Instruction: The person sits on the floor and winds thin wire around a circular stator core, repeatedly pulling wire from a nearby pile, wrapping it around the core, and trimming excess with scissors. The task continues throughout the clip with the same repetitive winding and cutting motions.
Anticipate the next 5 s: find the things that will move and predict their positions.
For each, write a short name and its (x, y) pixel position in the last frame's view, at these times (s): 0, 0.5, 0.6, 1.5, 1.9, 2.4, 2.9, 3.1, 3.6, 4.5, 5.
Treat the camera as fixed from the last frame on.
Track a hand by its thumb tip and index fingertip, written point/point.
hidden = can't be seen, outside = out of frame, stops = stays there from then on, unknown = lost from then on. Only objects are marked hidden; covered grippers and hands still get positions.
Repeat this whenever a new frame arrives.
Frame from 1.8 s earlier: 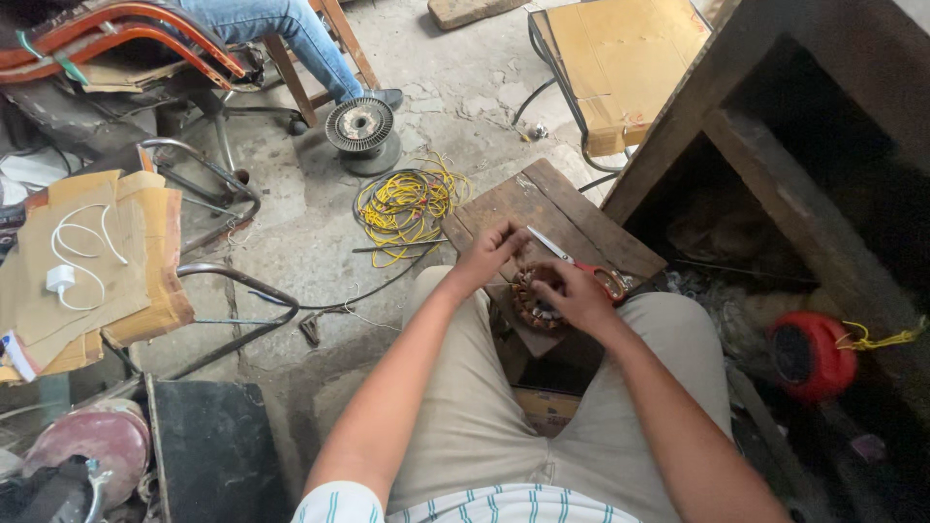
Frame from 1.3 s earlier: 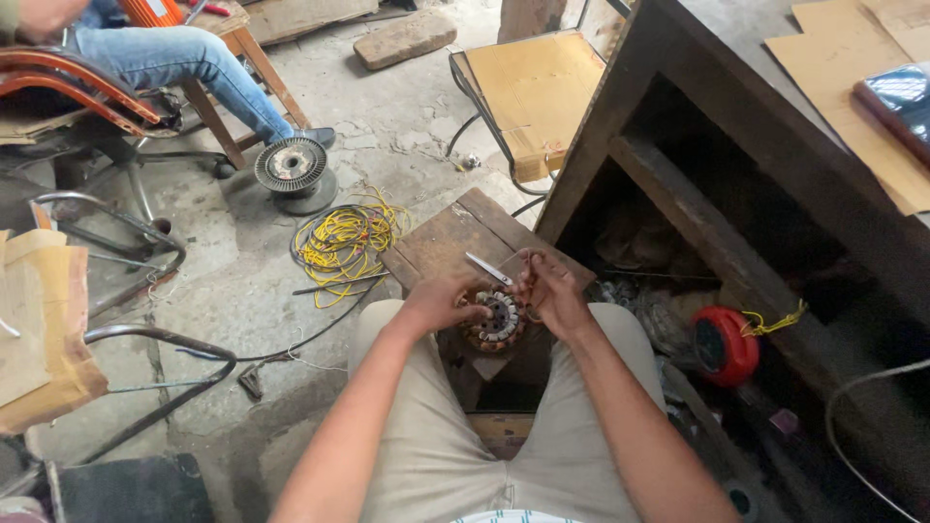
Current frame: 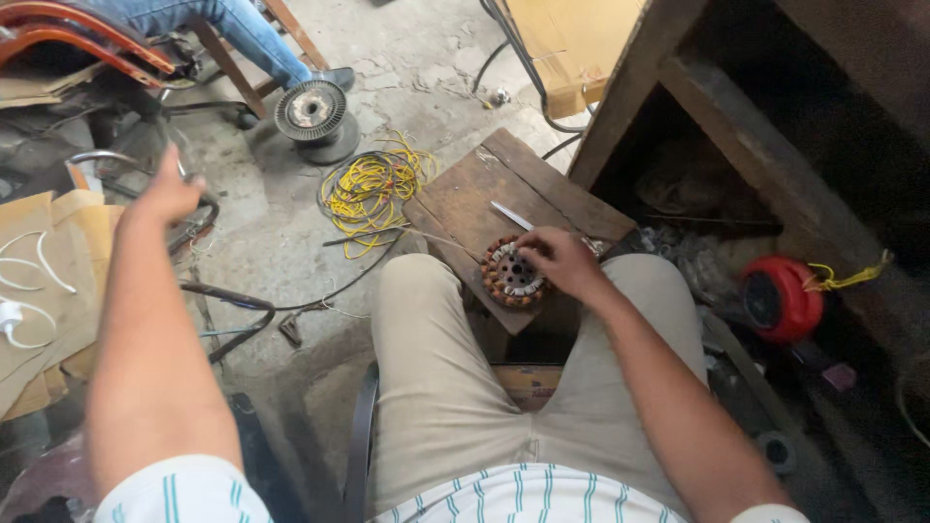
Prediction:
thin white binding thread: (414, 232) (452, 252) (480, 255) (507, 246) (488, 255) (510, 250) (511, 243) (512, 240) (513, 232) (485, 259) (491, 232)
left hand: (207, 166)/(193, 134) (421, 236)/(418, 215) (465, 250)/(468, 234) (489, 254)/(505, 249) (482, 242)/(485, 228) (504, 261)/(508, 252) (506, 243)/(504, 252) (502, 238)/(497, 252) (506, 259)/(511, 238) (473, 207)/(484, 208) (492, 224)/(503, 226)
right hand: (521, 252)/(520, 243) (509, 264)/(513, 256) (509, 262)/(514, 255) (520, 250)/(523, 245) (518, 256)/(523, 247) (516, 262)/(524, 256) (506, 275)/(510, 263) (503, 276)/(508, 267) (514, 252)/(509, 233) (560, 221)/(532, 219) (528, 236)/(524, 228)

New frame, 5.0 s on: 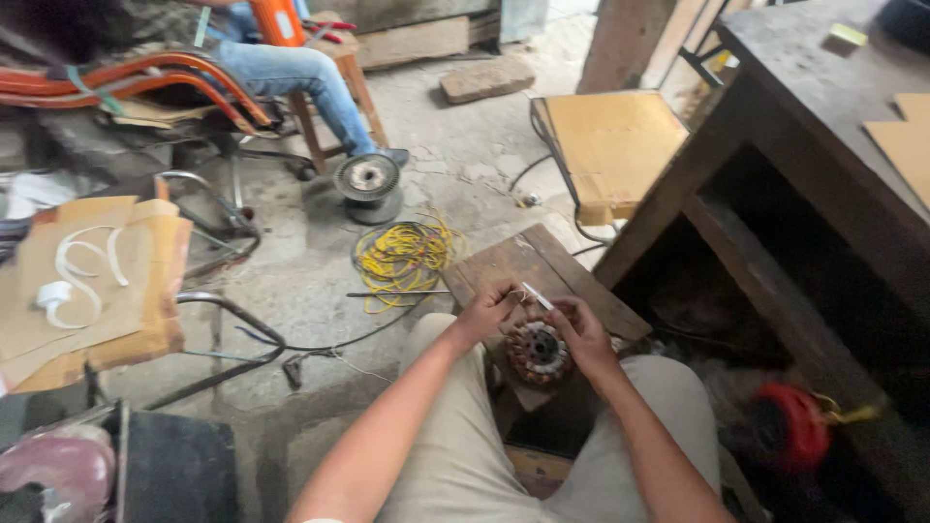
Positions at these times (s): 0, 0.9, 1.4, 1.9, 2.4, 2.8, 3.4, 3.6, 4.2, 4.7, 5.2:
thin white binding thread: (519, 304) (453, 295) (463, 318) (493, 324) (482, 327) (493, 326) hidden hidden hidden hidden hidden
left hand: (522, 297)/(531, 300) (371, 231)/(369, 215) (395, 303)/(371, 287) (485, 288)/(462, 249) (381, 298)/(378, 289) (441, 266)/(446, 248) (517, 317)/(524, 307) (525, 318)/(532, 310) (527, 321)/(516, 317) stops
right hand: (553, 315)/(549, 306) (625, 304)/(631, 269) (522, 363)/(516, 333) (522, 369)/(514, 331) (525, 367)/(516, 334) (527, 383)/(510, 332) (533, 383)/(513, 350) (537, 381)/(513, 356) (540, 370)/(531, 347) (540, 353)/(543, 344) (540, 356)/(542, 347)

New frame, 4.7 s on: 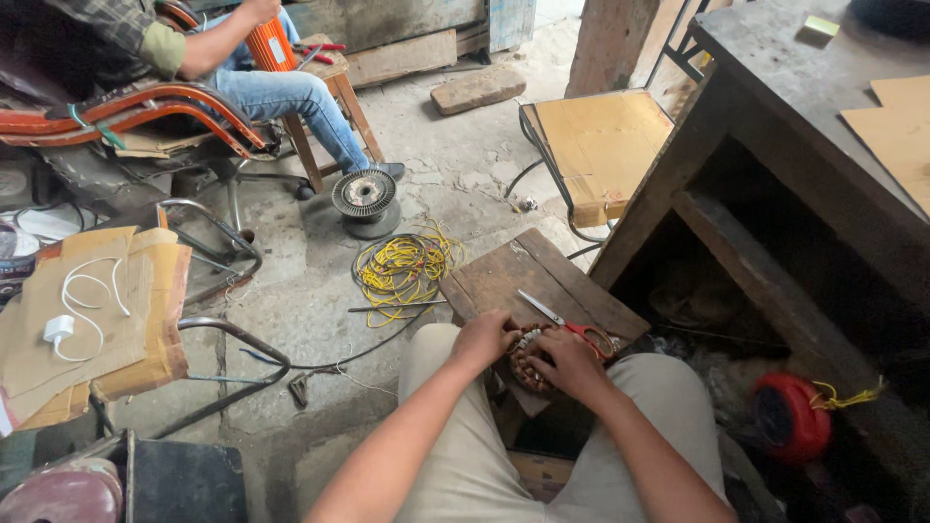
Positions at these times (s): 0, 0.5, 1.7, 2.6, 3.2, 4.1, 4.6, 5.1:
left hand: (518, 335)/(510, 329) (518, 335)/(507, 327) (516, 343)/(519, 337) (513, 349)/(523, 346) (510, 345)/(516, 337) (519, 351)/(525, 335) (516, 334)/(513, 326) (516, 340)/(516, 330)

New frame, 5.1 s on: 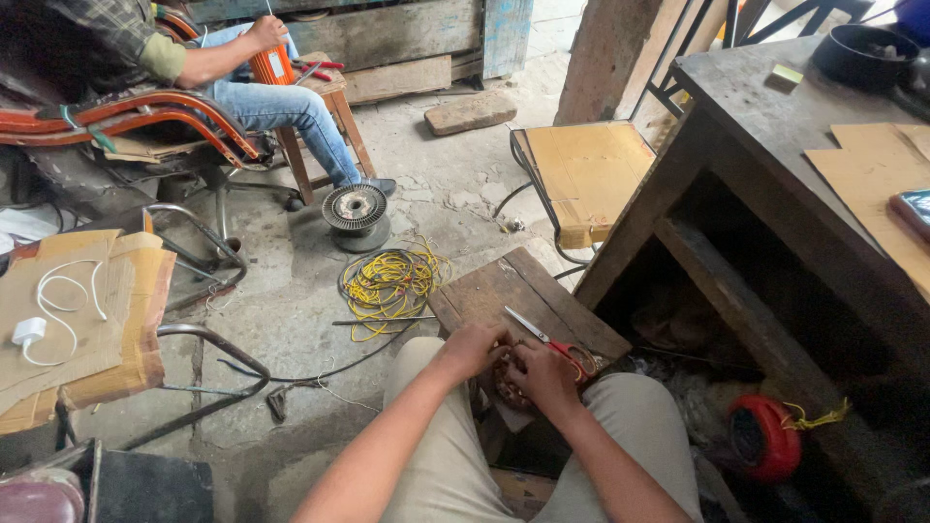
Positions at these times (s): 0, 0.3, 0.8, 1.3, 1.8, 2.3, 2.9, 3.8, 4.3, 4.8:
thin white binding thread: hidden hidden hidden hidden hidden hidden hidden (514, 331) (471, 353) (505, 283)
left hand: (504, 351)/(505, 342) (504, 355)/(504, 344) (504, 357)/(505, 344) (504, 357)/(511, 346) (502, 350)/(495, 341) (505, 352)/(501, 341) (506, 357)/(515, 334) (510, 340)/(512, 333) (430, 279)/(435, 273) (420, 272)/(423, 260)
right hand: (512, 363)/(517, 356) (508, 363)/(516, 352) (509, 365)/(520, 361) (519, 360)/(522, 350) (506, 365)/(514, 358) (511, 356)/(515, 351) (511, 352)/(517, 339) (527, 336)/(529, 312) (527, 338)/(517, 343) (670, 323)/(654, 341)

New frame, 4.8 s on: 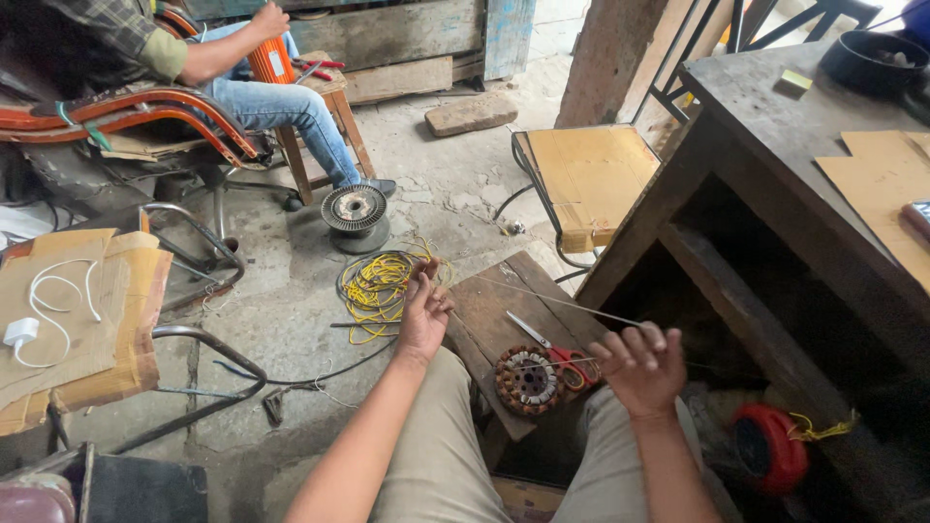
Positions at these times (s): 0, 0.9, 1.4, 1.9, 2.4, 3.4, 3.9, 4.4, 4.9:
thin white binding thread: (509, 288) (470, 354) hidden hidden hidden hidden (509, 340) (519, 339) (481, 359)
left hand: (422, 275)/(424, 263) (296, 298)/(273, 280) (503, 349)/(503, 339) (510, 368)/(507, 357) (507, 368)/(509, 358) (507, 365)/(517, 350) (516, 348)/(515, 342) (517, 351)/(517, 344) (455, 288)/(459, 280)
right hand: (676, 330)/(660, 349) (525, 373)/(527, 364) (521, 370)/(526, 359) (519, 371)/(524, 359) (523, 362)/(527, 355) (519, 364)/(525, 358) (516, 370)/(521, 359) (531, 346)/(535, 323) (522, 360)/(518, 358)

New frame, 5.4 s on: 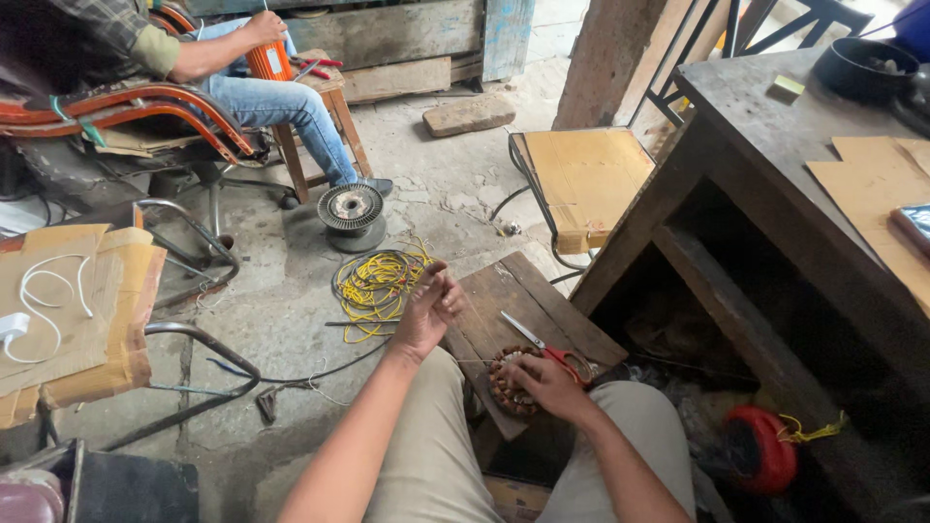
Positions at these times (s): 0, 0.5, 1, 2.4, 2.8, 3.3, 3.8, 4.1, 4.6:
thin white binding thread: (474, 334) (474, 307) (416, 294) hidden hidden hidden hidden hidden hidden
left hand: (436, 277)/(443, 262) (390, 261)/(384, 247) (301, 204)/(295, 192) (501, 358)/(511, 346) (504, 364)/(507, 340) (500, 349)/(500, 338) (501, 361)/(509, 348) (504, 352)/(499, 342) (509, 358)/(509, 343)
right hand: (509, 365)/(503, 372) (543, 363)/(539, 373) (620, 328)/(604, 324) (518, 370)/(521, 362) (518, 371)/(522, 362) (510, 367)/(514, 350) (518, 356)/(524, 352) (511, 362)/(516, 351) (520, 347)/(525, 340)

